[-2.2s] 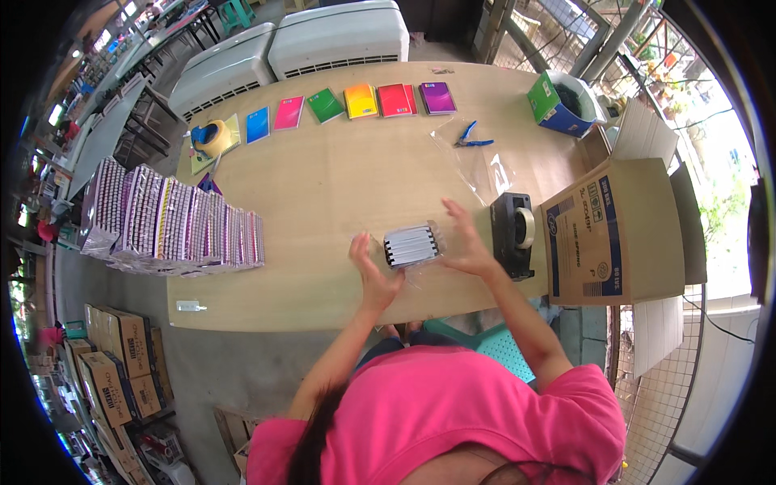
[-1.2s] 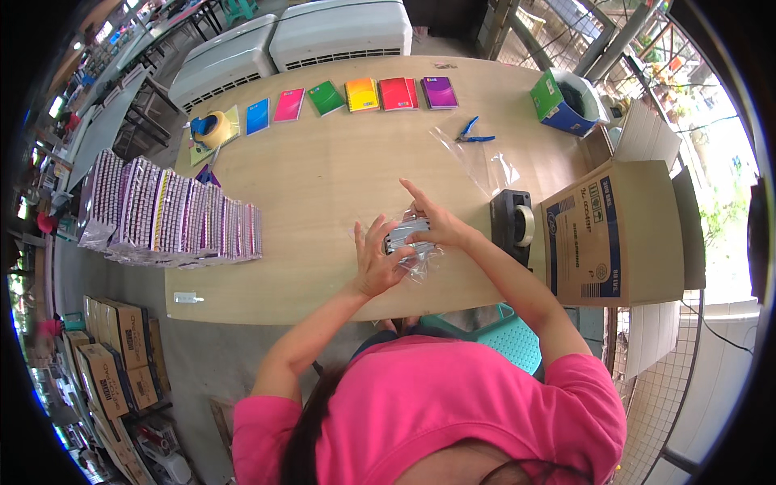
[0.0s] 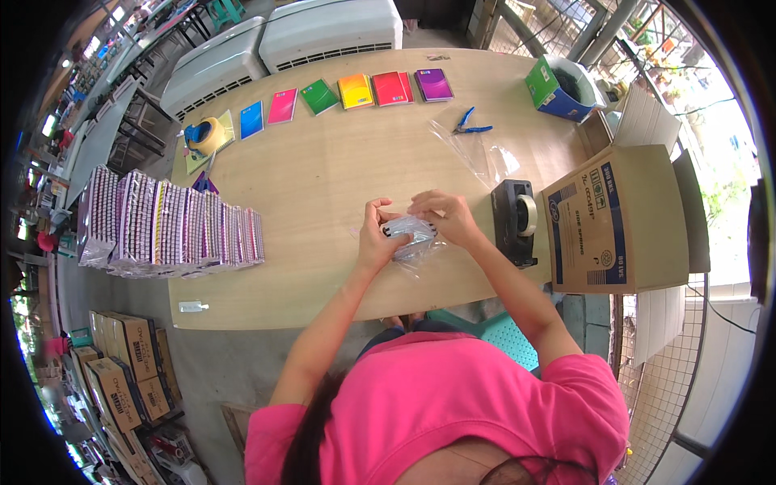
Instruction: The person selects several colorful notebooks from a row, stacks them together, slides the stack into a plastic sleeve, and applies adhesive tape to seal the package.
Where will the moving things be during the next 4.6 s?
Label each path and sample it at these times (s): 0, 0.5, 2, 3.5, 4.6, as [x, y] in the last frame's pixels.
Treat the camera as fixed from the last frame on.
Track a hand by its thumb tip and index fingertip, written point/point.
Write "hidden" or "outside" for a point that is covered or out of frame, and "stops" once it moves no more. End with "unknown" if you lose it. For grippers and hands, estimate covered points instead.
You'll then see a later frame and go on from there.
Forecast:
plastic-wrapped notebook bundle: [409, 236] [414, 235] [417, 231] [419, 227] [417, 220]
left hand: [411, 235]/[396, 208] [408, 239]/[408, 234] [415, 253]/[382, 226] [423, 236]/[414, 233] [412, 223]/[411, 217]
right hand: [422, 220]/[412, 208] [459, 245]/[459, 225] [450, 252]/[452, 208] [426, 215]/[422, 189] [432, 227]/[427, 214]

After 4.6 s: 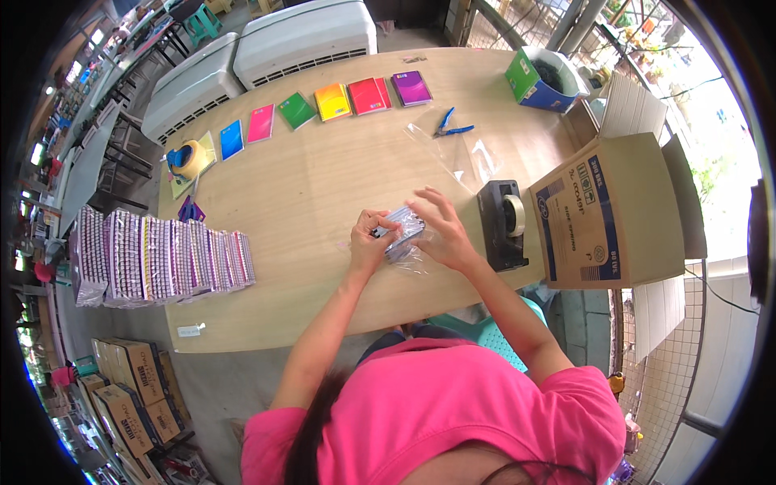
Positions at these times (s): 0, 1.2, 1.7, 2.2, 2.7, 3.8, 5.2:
left hand: [398, 233]/[395, 227] [407, 256]/[409, 244] stops
right hand: [417, 236]/[410, 225] [521, 250]/[521, 254] [529, 234]/[526, 243] [523, 239]/[523, 242] [526, 260]/[526, 261] [532, 253]/[529, 260] [528, 258]/[530, 259]

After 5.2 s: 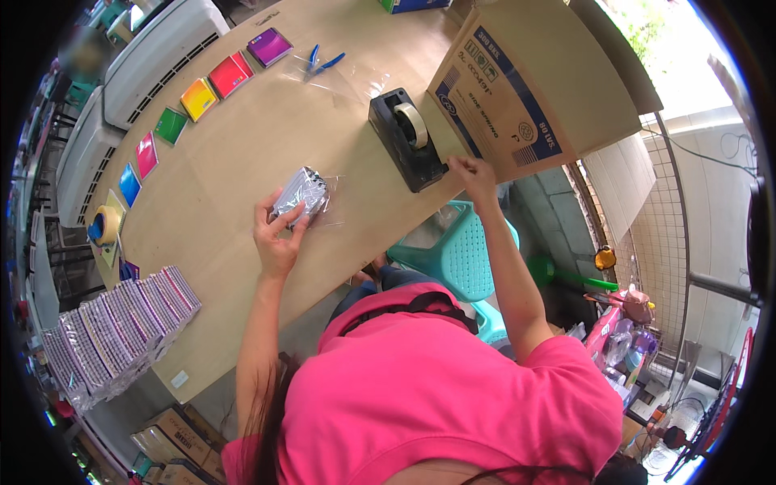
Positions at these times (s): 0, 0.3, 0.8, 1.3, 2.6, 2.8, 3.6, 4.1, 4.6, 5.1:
plastic-wrapped notebook bundle: [299, 198] [299, 199] [300, 198] [312, 190] [298, 200] [293, 209] [314, 212] [318, 210] [315, 208] [311, 209]
left hand: [306, 217]/[303, 202] [305, 218]/[302, 204] [310, 216]/[306, 202] [319, 213]/[287, 168] [319, 221]/[258, 198] [319, 225]/[267, 195] [338, 224]/[279, 218] [339, 235]/[294, 190] [335, 243]/[293, 226] [316, 261]/[324, 215]
right hand: [449, 164]/[454, 164] [438, 167]/[444, 175] [330, 190]/[339, 199] [329, 203]/[345, 208] [313, 224]/[296, 165] [313, 240]/[290, 171] [357, 219]/[323, 201] [354, 157]/[310, 167] [359, 200]/[335, 195] [317, 208]/[317, 202]

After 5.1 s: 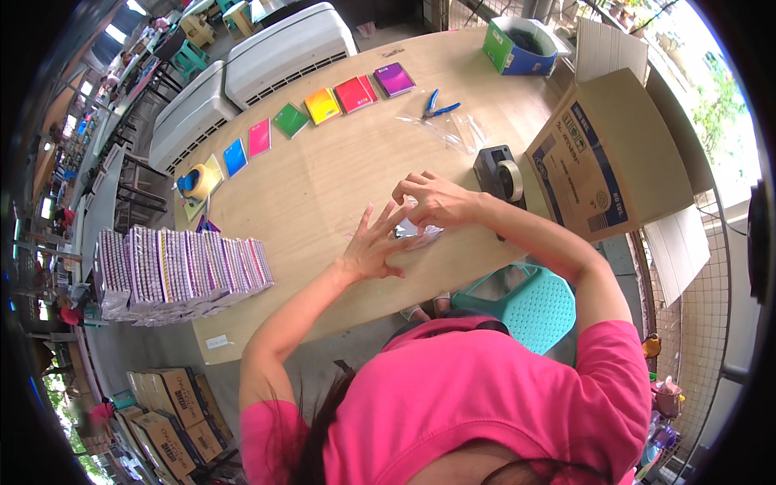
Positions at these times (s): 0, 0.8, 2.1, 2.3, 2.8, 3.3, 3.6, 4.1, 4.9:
plastic-wrapped notebook bundle: [415, 228] [420, 222] [416, 225] [413, 222] [424, 222] [436, 232] [328, 223] [62, 325] [128, 269]
left hand: [402, 276]/[423, 237] [422, 234]/[414, 228] [413, 224]/[411, 221] [410, 225]/[408, 226] [422, 228]/[422, 227] [431, 252]/[405, 206] [300, 297]/[234, 286] [55, 326]/[57, 315] [106, 336]/[95, 334]
right hand: [422, 227]/[424, 222] [423, 211]/[418, 172] [519, 212]/[523, 219] [514, 241]/[512, 247] [433, 225]/[443, 238] [438, 258]/[438, 210] [334, 257]/[299, 212] [78, 301]/[41, 329] [339, 113]/[327, 95]

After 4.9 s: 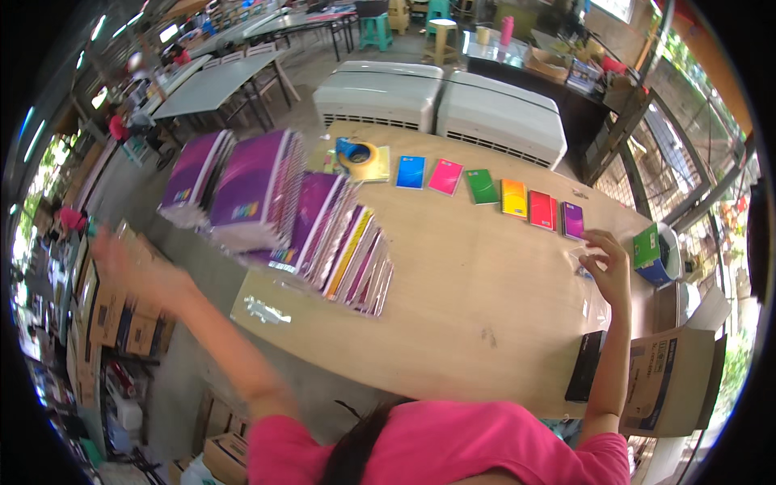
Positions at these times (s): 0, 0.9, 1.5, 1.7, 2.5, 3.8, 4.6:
blue notebook: [411, 172] [413, 153] [451, 219] [451, 221] [447, 232] hidden hidden
pink notebook: [445, 177] [448, 177] [435, 201] [435, 205] [444, 207] [494, 245] [509, 250]
yellow notebook: [514, 198] [514, 198] [514, 198] [514, 198] [514, 198] [474, 232] [487, 263]
red notebook: [541, 210] [541, 210] [541, 210] [541, 210] [541, 210] [529, 223] [489, 235]
left hand: [165, 232]/[150, 213] [413, 152]/[407, 145] [434, 203]/[430, 198] [434, 205]/[427, 198] [442, 208]/[441, 206] [468, 226]/[473, 224] [488, 231]/[487, 226]
right hand: [579, 259]/[580, 236] [456, 178]/[468, 166] [486, 181]/[491, 170] [482, 185]/[484, 171] [483, 184]/[478, 178] [533, 218]/[554, 216] [568, 225]/[579, 227]

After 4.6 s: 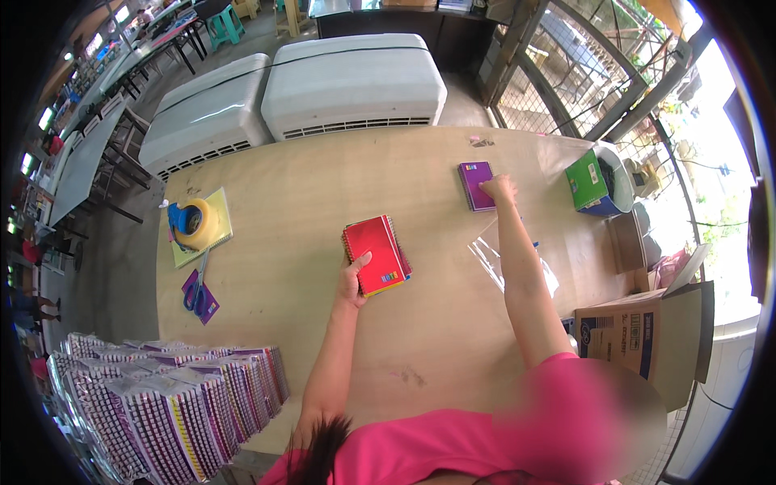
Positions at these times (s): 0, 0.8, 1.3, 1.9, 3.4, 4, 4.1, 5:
blue notebook: hidden [456, 399] [480, 375] [482, 385] [509, 301] [491, 311] [503, 323] [483, 352]
clear plastic sleeve: [497, 257] [497, 257] [497, 257] [497, 257] [429, 354] [451, 401] [429, 403] [431, 380]
left hand: [368, 252]/[369, 238] [442, 408]/[447, 383] [483, 397]/[464, 340] [480, 402]/[469, 349] [435, 384]/[431, 386] [437, 416]/[437, 402] [425, 405]/[429, 393] [422, 412]/[426, 386]
right hand: [482, 183]/[498, 180] [492, 370]/[453, 362] [477, 383]/[491, 335] [472, 385]/[495, 346] [528, 287]/[486, 272] [506, 305]/[475, 288] [521, 314]/[485, 296] [490, 345]/[480, 326]

